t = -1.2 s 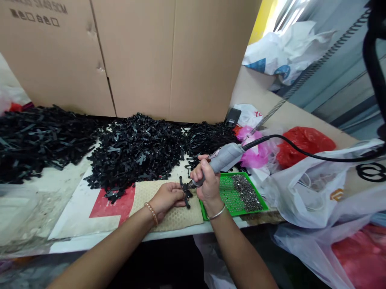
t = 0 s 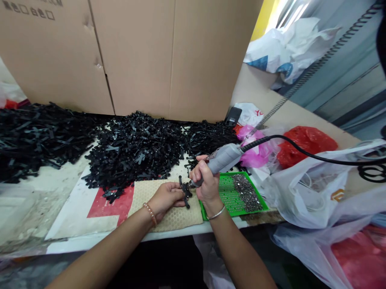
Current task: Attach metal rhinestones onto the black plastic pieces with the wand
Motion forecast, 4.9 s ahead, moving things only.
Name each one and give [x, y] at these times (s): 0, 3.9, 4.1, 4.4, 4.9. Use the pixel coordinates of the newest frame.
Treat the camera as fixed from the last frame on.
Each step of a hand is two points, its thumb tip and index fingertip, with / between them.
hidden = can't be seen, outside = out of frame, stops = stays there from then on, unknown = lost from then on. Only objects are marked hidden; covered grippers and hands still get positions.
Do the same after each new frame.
grey corded wand tool: [222, 159] [232, 144] stops
long black plastic strip: hidden hidden hidden [78, 211] [131, 239]
left hand: [190, 196]/[189, 190] outside outside [61, 204]/[62, 202] [124, 238]/[129, 228]
right hand: [201, 161]/[199, 159] [183, 153]/[182, 147] [183, 153]/[183, 148] [187, 172]/[186, 171] [172, 167]/[169, 163]

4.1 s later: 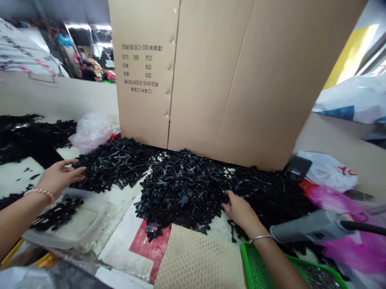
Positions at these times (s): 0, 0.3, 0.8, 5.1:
long black plastic strip: hidden [133, 253] outside hidden
left hand: [84, 170]/[81, 162] [126, 243]/[123, 235] outside unknown
right hand: [226, 204]/[225, 197] [230, 230]/[228, 229] [219, 229]/[213, 218] outside

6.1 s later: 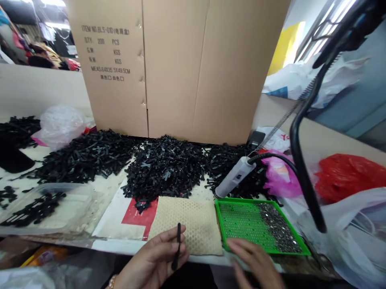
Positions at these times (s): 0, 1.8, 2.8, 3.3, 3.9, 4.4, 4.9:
long black plastic strip: [177, 245] [148, 209] hidden hidden [140, 223] [150, 215] [157, 217]
short black plastic link with eyelets: hidden [149, 207] hidden hidden [135, 222] [149, 217] [157, 218]
left hand: [181, 247]/[182, 230] [150, 211]/[156, 215] unknown
right hand: [223, 250]/[214, 235] [162, 218]/[155, 216] unknown

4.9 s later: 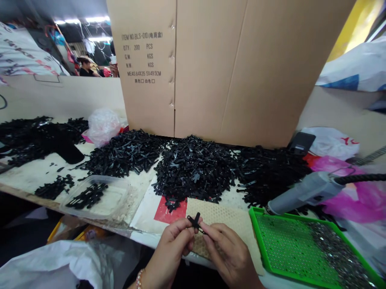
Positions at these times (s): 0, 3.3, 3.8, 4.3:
long black plastic strip: [195, 223] [208, 253] [200, 245] [193, 237]
short black plastic link with eyelets: [195, 224] [211, 234] [206, 231] [201, 227]
left hand: [198, 229]/[200, 227] [214, 238]/[214, 255] unknown
right hand: [208, 240]/[200, 224] [215, 240]/[212, 229] unknown

